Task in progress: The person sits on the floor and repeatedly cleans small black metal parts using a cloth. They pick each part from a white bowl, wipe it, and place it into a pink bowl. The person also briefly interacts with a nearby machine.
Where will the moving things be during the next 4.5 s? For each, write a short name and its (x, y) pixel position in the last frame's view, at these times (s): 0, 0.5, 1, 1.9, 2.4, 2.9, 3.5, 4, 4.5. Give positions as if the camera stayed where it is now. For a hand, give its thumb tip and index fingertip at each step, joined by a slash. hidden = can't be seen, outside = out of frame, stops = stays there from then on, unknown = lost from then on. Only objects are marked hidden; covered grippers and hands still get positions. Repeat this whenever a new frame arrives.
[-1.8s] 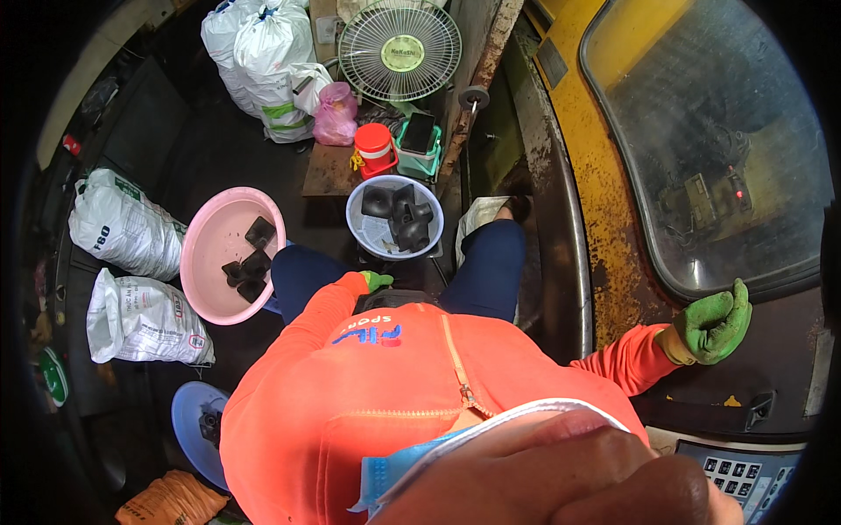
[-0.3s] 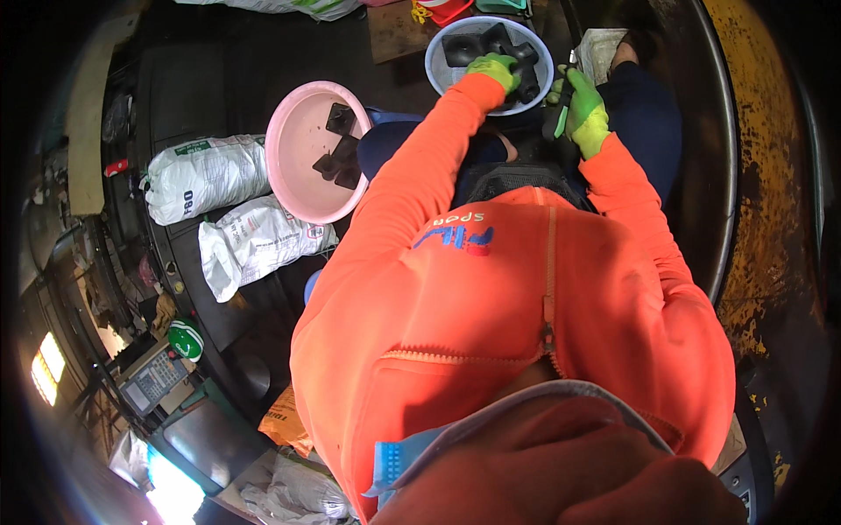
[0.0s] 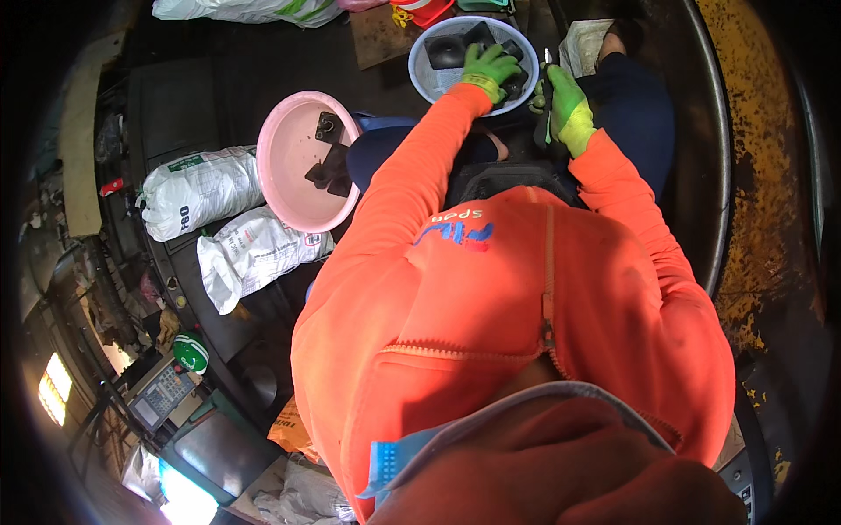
black plastic horn with square flange: (511, 76) (498, 77) (506, 82) (507, 81) (499, 127) (515, 83) (495, 89) (505, 84) (497, 110)
left hand: (504, 91)/(516, 71) (514, 95)/(488, 54) (531, 94)/(516, 65) (527, 101)/(518, 68) (505, 137)/(523, 102) (539, 97)/(512, 50) (518, 103)/(514, 69) (532, 99)/(516, 61) (515, 132)/(521, 90)
right hand: (551, 71)/(540, 68) (511, 97)/(506, 72) (502, 97)/(498, 64) (499, 96)/(493, 70) (499, 121)/(475, 95) (495, 98)/(495, 67) (491, 115)/(479, 95) (487, 102)/(486, 71) (497, 125)/(478, 91)

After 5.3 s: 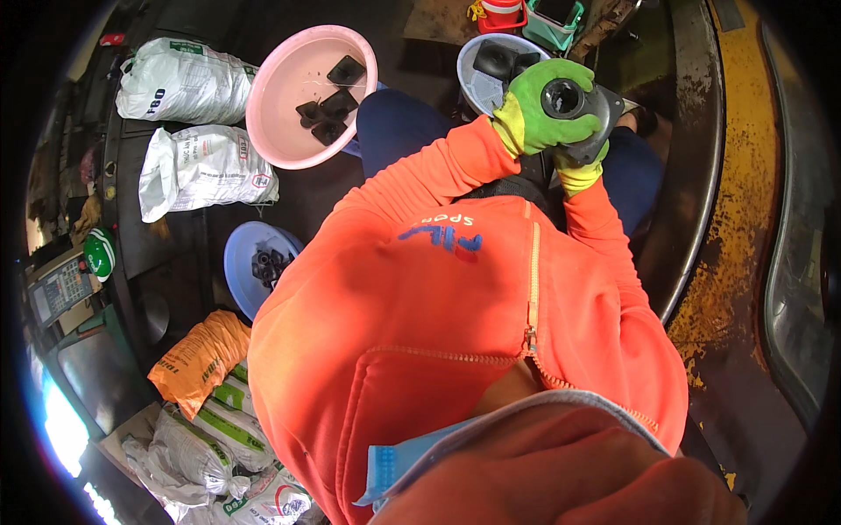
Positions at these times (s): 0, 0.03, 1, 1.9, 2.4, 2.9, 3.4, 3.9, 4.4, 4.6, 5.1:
black plastic horn with square flange: (576, 110) (576, 110) (570, 103) (551, 177) (474, 43) (474, 49) (556, 106) (506, 106) (508, 99) (514, 91) (512, 68)
small trimming knife with green and black handle: hidden hidden hidden hidden (574, 161) (576, 165) (572, 169) (547, 101) (542, 105) (541, 103) (535, 101)
left hand: (589, 131)/(591, 86) (590, 130)/(589, 87) (570, 134)/(601, 95) (541, 191)/(580, 184) (526, 57)/(524, 43) (476, 35)/(510, 44) (494, 54)/(541, 60) (493, 66)/(525, 74) (495, 69)/(533, 57) (499, 75)/(531, 44) (513, 71)/(521, 19)
right hand: (546, 111)/(549, 86) (547, 112)/(551, 87) (545, 123)/(554, 82) (553, 172)/(524, 151) (589, 112)/(570, 106) (593, 117)/(573, 107) (586, 101)/(571, 88) (556, 114)/(549, 94) (550, 117)/(543, 96) (544, 115)/(542, 96) (534, 105)/(524, 95)

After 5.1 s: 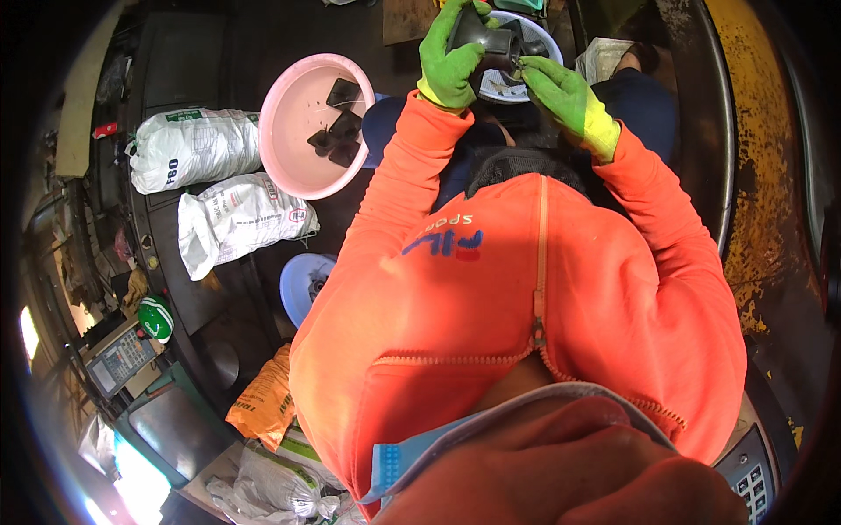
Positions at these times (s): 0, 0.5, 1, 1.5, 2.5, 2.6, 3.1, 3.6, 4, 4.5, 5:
black plastic horn with square flange: (482, 43) (487, 43) (498, 68) (489, 67) (467, 36) (467, 36) (384, 62) (382, 248) hidden hidden hidden
black plastic horn with square flange: (477, 39) (477, 39) (477, 39) (477, 39) (477, 39) (477, 39) (477, 39) (477, 39) (477, 39) (483, 40) (494, 44)
small trimming knife with green and black handle: (522, 68) (537, 82) (534, 51) (529, 50) (512, 62) (512, 63) (554, 40) (553, 60) (563, 58) (592, 64) (585, 83)
left hand: (482, 47)/outside (483, 57)/outside (447, 52)/(502, 25) (460, 50)/(496, 21) (477, 57)/outside (482, 61)/outside (350, 65)/(358, 28) (389, 243)/(382, 239) (318, 232)/(318, 227) (469, 42)/(463, 30) (485, 39)/(486, 31)
right hand: (522, 73)/(509, 66) (537, 61)/(514, 74) (527, 58)/(509, 32) (540, 62)/(526, 41) (515, 70)/(501, 67) (514, 73)/(499, 72) outside (546, 25)/(538, 32) (559, 30)/(546, 31) (594, 42)/(584, 41) (574, 43)/(566, 46)

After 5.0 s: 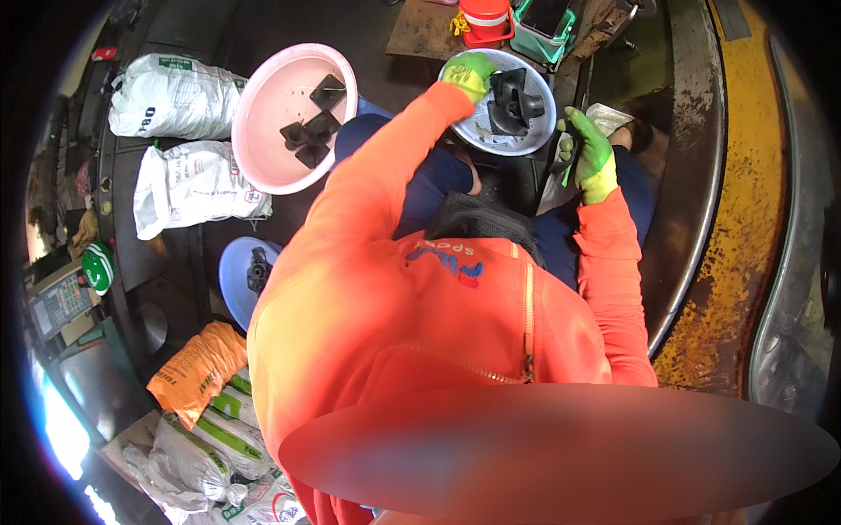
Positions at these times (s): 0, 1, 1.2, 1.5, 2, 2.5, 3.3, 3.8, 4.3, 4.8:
black plastic horn with square flange: (494, 89) (520, 123) (515, 119) (528, 125) (522, 150) (513, 171) (534, 156) (511, 191) (542, 139) (530, 166)
left hand: (487, 80)/(492, 72) (536, 145)/(522, 100) (533, 140)/(513, 93) (551, 155)/(517, 104) (528, 183)/(537, 143) (496, 205)/(537, 180) (540, 190)/(548, 149) (486, 223)/(534, 209) (555, 171)/(547, 119) (529, 201)/(551, 165)
right hand: (576, 114)/(566, 113) (500, 143)/(518, 110) (504, 144)/(523, 107) (513, 126)/(521, 98) (496, 178)/(500, 134) (501, 188)/(489, 149) (500, 176)/(505, 145) (489, 205)/(493, 154) (515, 146)/(526, 120) (502, 184)/(501, 152)

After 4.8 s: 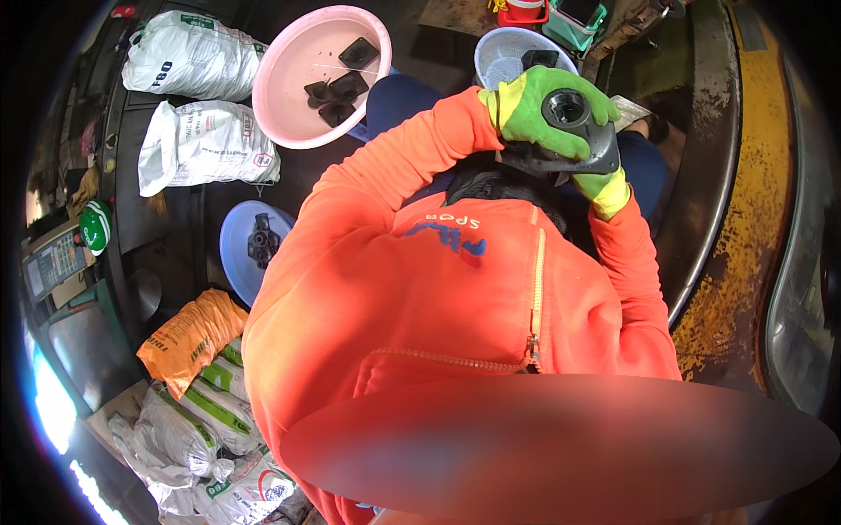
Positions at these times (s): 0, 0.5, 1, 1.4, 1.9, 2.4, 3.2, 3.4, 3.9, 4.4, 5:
black plastic horn with square flange: (570, 129) (555, 147) (587, 116) (571, 142) (558, 172) (494, 32) (577, 96) (544, 96) (528, 93) (533, 75) (544, 71)
small trimming knife with green and black handle: hidden hidden hidden hidden hidden (578, 152) (590, 164) (596, 101) (568, 102) (558, 102) (569, 129)
left hand: (575, 153)/(597, 123) (554, 166)/(594, 148) (598, 142)/(606, 100) (575, 167)/(601, 138) (543, 200)/(586, 184) (490, 16)/(521, 23) (546, 77)/(560, 50) (502, 48)/(559, 58) (512, 53)/(537, 48) (527, 73)/(540, 32) (544, 91)/(544, 51)
right hand: (545, 140)/(547, 110) (538, 146)/(537, 108) (555, 111)/(562, 87) (538, 161)/(547, 113) (539, 165)/(535, 142) (597, 113)/(578, 103) (605, 101)/(589, 91) (578, 92)/(574, 80) (573, 117)/(572, 97) (556, 112)/(552, 95) (572, 110)/(547, 116)

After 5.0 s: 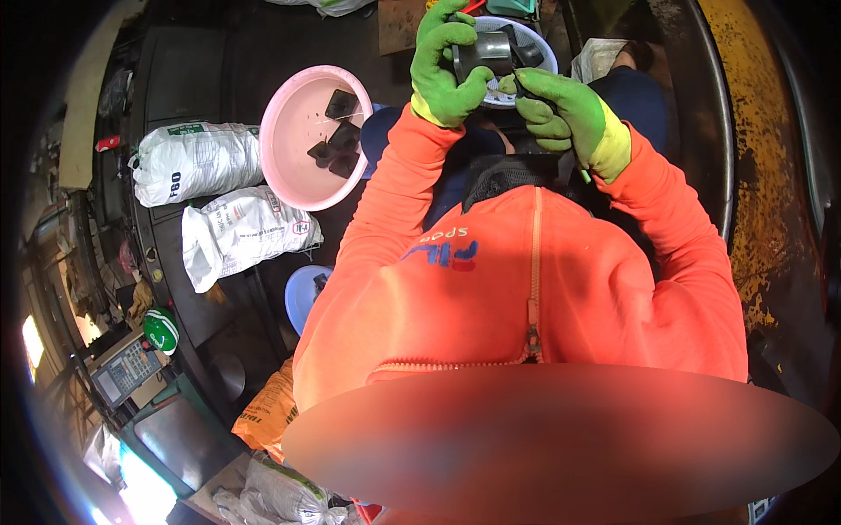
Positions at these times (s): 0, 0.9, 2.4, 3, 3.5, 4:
black plastic horn with square flange: (481, 54) (479, 73) (462, 47) (482, 62) (435, 57) (422, 63)
small trimming knife with green and black handle: (535, 96) (523, 61) (510, 71) (533, 112) (652, 69) (565, 81)
left hand: (492, 72)/(470, 36) (454, 66)/(475, 31) (479, 74)/outside (500, 100)/(460, 24) (423, 63)/(421, 22) (371, 58)/(410, 21)
right hand: (528, 76)/(509, 93) (534, 67)/(521, 53) (511, 77)/(498, 81) (527, 83)/(505, 100) (666, 30)/(646, 22) (567, 51)/(560, 51)

